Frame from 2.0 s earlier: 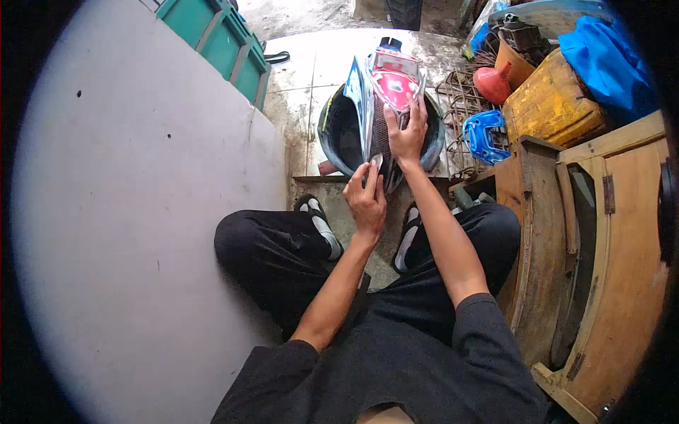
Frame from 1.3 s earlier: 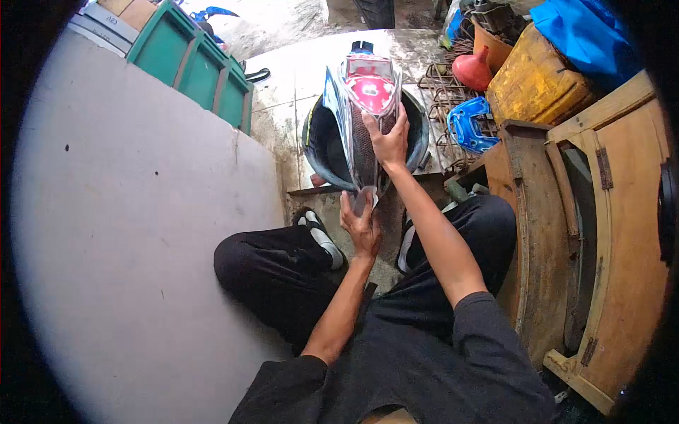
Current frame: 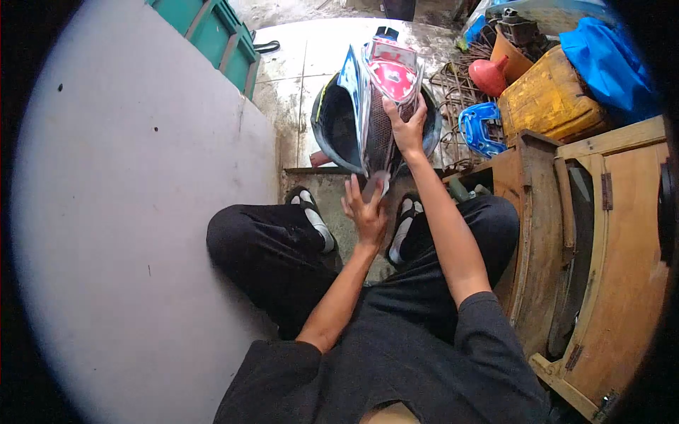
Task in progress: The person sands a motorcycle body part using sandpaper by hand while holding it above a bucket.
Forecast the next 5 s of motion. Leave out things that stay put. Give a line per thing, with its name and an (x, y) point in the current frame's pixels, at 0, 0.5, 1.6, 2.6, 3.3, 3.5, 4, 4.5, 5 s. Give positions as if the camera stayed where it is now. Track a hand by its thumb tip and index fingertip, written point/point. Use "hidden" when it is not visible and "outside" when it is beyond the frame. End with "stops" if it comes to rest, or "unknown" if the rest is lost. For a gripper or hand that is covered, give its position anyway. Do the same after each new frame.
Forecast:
small piece of sandpaper: (377, 184) (375, 181) (378, 173) (377, 191) (380, 174) (378, 187) (373, 190) (370, 157) (362, 158)
left hand: (379, 199)/(382, 180) (379, 194)/(378, 176) (380, 192)/(381, 170) (376, 204)/(378, 184) (379, 195)/(377, 174) (378, 204)/(379, 182) (377, 204)/(374, 185) (375, 174)/(370, 156) (373, 174)/(364, 156)

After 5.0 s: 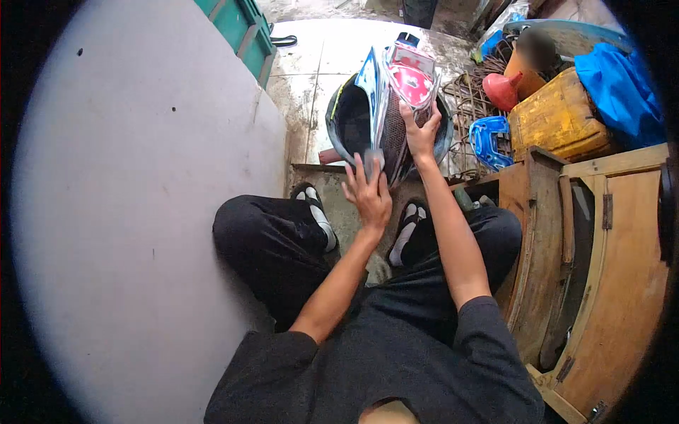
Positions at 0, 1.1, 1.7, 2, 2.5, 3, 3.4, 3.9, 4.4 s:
small piece of sandpaper: (375, 159) (384, 182) (384, 138) (381, 156) (390, 97) stops
left hand: (384, 176)/(377, 157) (388, 197)/(379, 177) (392, 156)/(382, 134) (388, 174)/(381, 152) (400, 120)/(393, 99) (396, 111)/(388, 91) (399, 105)/(391, 87) (399, 106)/(390, 89) (399, 110)/(390, 93)

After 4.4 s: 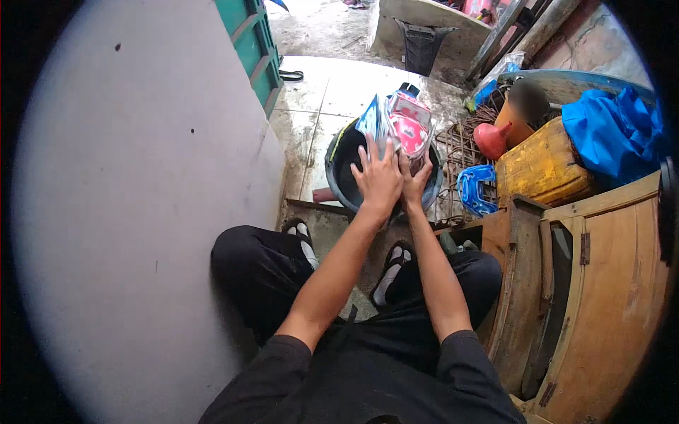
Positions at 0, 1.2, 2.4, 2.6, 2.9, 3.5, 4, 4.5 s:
small piece of sandpaper: (384, 143) (384, 135) (381, 142) (383, 135) (385, 141) (386, 146) (384, 135) (383, 180)
left hand: (396, 158)/(388, 141) (398, 149)/(386, 133) (392, 155)/(386, 138) (393, 149)/(386, 132) (401, 157)/(389, 139) (401, 156)/(391, 142) (398, 147)/(388, 132) (386, 196)/(381, 174)

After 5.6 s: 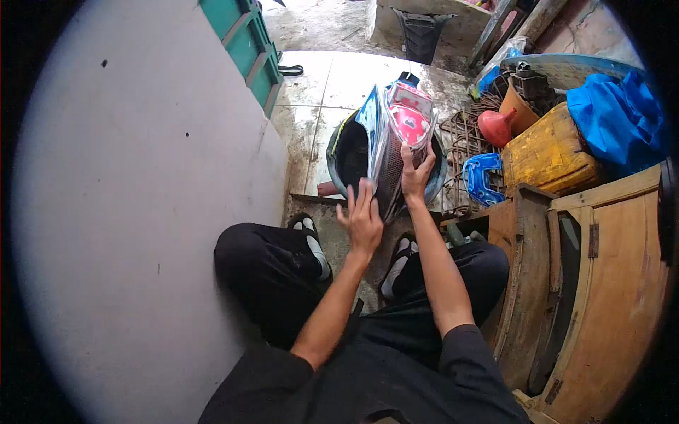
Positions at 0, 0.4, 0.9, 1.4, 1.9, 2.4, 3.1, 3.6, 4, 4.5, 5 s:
small piece of sandpaper: (368, 185) (369, 156) (364, 163) (365, 181) (367, 165) (366, 181) (366, 177) (363, 169) (365, 180) (365, 166) (364, 166)
left hand: (375, 201)/(369, 182) (377, 169)/(371, 151) (370, 172)/(366, 158) (372, 194)/(367, 176) (370, 176)/(368, 162) (373, 193)/(369, 176) (373, 187)/(368, 172) (370, 178)/(366, 164) (371, 187)/(368, 173) (373, 178)/(367, 164) (370, 175)/(366, 161)

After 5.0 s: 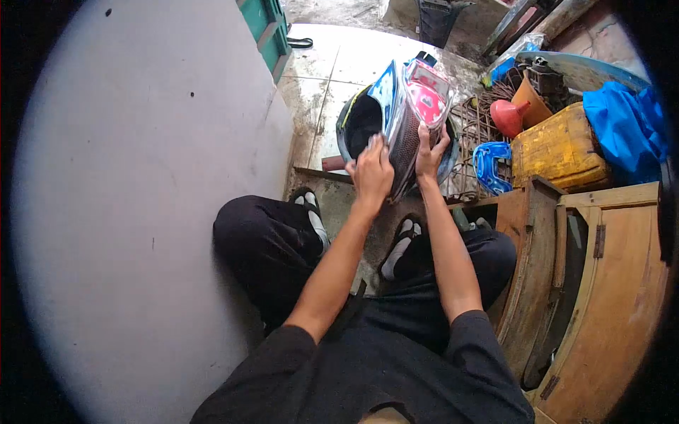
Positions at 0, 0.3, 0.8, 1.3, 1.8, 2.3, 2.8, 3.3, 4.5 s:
small piece of sandpaper: (377, 141) (378, 149) (379, 139) (379, 154) (379, 134) (379, 165) (378, 141) (381, 136) (380, 131)
left hand: (383, 151)/(379, 137) (387, 161)/(381, 145) (386, 149)/(382, 135) (385, 163)/(381, 148) (387, 145)/(383, 129) (387, 176)/(381, 158) (386, 153)/(381, 135) (390, 147)/(383, 130) (388, 148)/(381, 130)

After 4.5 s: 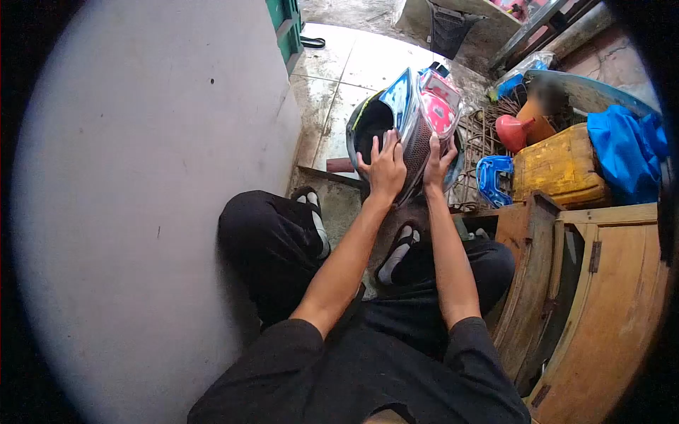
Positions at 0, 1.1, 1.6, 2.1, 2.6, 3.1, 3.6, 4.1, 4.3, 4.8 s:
small piece of sandpaper: (392, 137) (393, 166) (398, 183) (393, 182) (391, 186) (396, 192) (395, 191) (412, 133) (401, 174) (389, 178)
left hand: (398, 155)/(392, 136) (401, 181)/(395, 161) (405, 202)/(400, 177) (402, 200)/(393, 176) (398, 202)/(389, 178) (402, 210)/(396, 185) (400, 206)/(395, 182) (418, 155)/(415, 129) (405, 187)/(399, 163) (396, 192)/(388, 172)

